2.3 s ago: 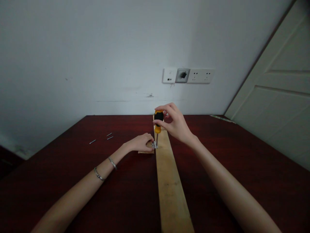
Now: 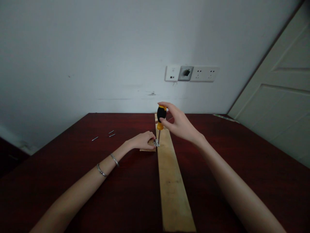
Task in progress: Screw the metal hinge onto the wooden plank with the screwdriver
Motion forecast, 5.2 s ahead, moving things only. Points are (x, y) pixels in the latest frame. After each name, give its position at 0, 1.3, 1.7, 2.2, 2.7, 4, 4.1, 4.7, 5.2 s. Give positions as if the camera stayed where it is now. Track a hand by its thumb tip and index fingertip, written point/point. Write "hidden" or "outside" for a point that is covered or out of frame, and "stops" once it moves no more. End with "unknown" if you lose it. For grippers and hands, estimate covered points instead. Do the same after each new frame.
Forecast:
yellow and black screwdriver: hidden hidden hidden hidden (171, 120) (182, 130) (182, 130) (180, 139) (178, 140)
right hand: (161, 119)/(157, 105) (157, 122)/(155, 107) (157, 121)/(156, 108) (163, 117)/(160, 102) (174, 110)/(172, 95) (179, 117)/(179, 112) (179, 117)/(178, 113) (171, 124)/(172, 122) (170, 126)/(171, 124)

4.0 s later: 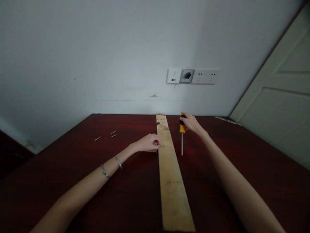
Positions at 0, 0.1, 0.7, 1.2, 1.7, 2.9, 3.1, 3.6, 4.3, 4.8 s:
yellow and black screwdriver: (182, 131) (182, 131) (180, 140) (179, 141) (179, 141) (179, 141) (178, 141) (177, 145) stops
left hand: (158, 147)/(159, 146) (158, 146)/(159, 146) (158, 146)/(159, 146) (159, 148)/(159, 146) (159, 147)/(159, 147) (159, 146)/(159, 146) (159, 146)/(159, 146) (156, 153)/(155, 140) (155, 151)/(155, 143) (155, 150)/(155, 142)
right hand: (180, 118)/(180, 114) (180, 119)/(179, 115) (172, 126)/(173, 123) (171, 128)/(172, 125) (172, 130)/(173, 127) (172, 130)/(173, 128) (172, 132)/(173, 127) (171, 131)/(173, 127) (170, 130)/(167, 129) (163, 144)/(160, 144)

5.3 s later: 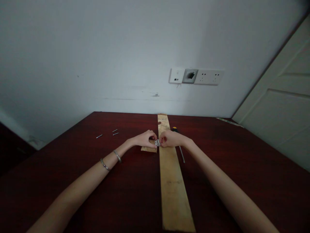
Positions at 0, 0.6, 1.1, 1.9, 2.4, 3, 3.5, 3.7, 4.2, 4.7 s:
metal screw: hidden hidden (159, 140) (158, 132) (108, 142) (97, 149) stops
left hand: (156, 149)/(156, 141) (157, 149)/(156, 142) (155, 150)/(157, 142) (158, 134)/(157, 134) (106, 142)/(107, 143) (94, 150)/(94, 151) (99, 146)/(101, 142) (116, 142)/(119, 136) (147, 155)/(151, 134) (146, 154)/(149, 136)
right hand: (162, 145)/(161, 146) (162, 144)/(160, 144) (164, 141)/(162, 141) (160, 133)/(159, 130) (160, 133)/(158, 133) (153, 143)/(153, 135) (160, 148)/(157, 137) (160, 149)/(158, 137) (159, 149)/(156, 137) (158, 150)/(154, 138)

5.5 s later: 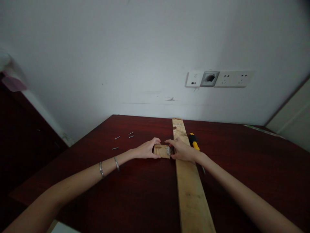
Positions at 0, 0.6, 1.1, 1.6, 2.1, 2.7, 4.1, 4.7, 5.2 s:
yellow and black screwdriver: (196, 147) (196, 147) (196, 147) (196, 147) (196, 147) (196, 147) (200, 148) (245, 166) (220, 161)
long wooden plank: (188, 175) (188, 175) (188, 175) (188, 175) (188, 175) (188, 175) (187, 165) (187, 158) (175, 130)
small wooden piece: (162, 151) (141, 146) (96, 148) (90, 154) (87, 154) hidden (85, 153) stops
metal hinge: (169, 151) (156, 144) (131, 154) (125, 158) stops
left hand: (160, 159)/(161, 143) (139, 153)/(140, 140) (96, 152)/(94, 145) (90, 157)/(90, 149) (87, 159)/(87, 148) (125, 140)/(127, 131) (175, 137)/(189, 138) (175, 140)/(188, 146) (151, 122)/(162, 117)
right hand: (173, 156)/(165, 142) (159, 150)/(152, 136) (134, 160)/(126, 146) (128, 162)/(121, 147) (128, 163)/(124, 148) (176, 141)/(172, 138) (196, 144)/(195, 143) (232, 157)/(228, 152) unknown

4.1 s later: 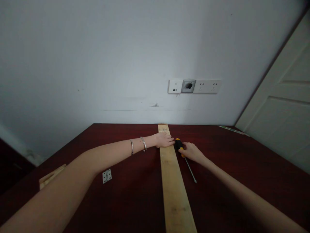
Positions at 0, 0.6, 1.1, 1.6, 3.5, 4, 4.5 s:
yellow and black screwdriver: (184, 156) (222, 170) (201, 167) (185, 165) (122, 153) stops
long wooden plank: (172, 176) (172, 168) (151, 142) (92, 121) (83, 140) (81, 141) (68, 147)
left hand: (161, 145)/(174, 144) (161, 148)/(174, 153) (135, 132)/(146, 126) (90, 134)/(93, 122) (80, 149)/(86, 141) (81, 149)/(87, 143) unknown
right hand: (180, 150)/(180, 149) (211, 162)/(208, 156) unknown

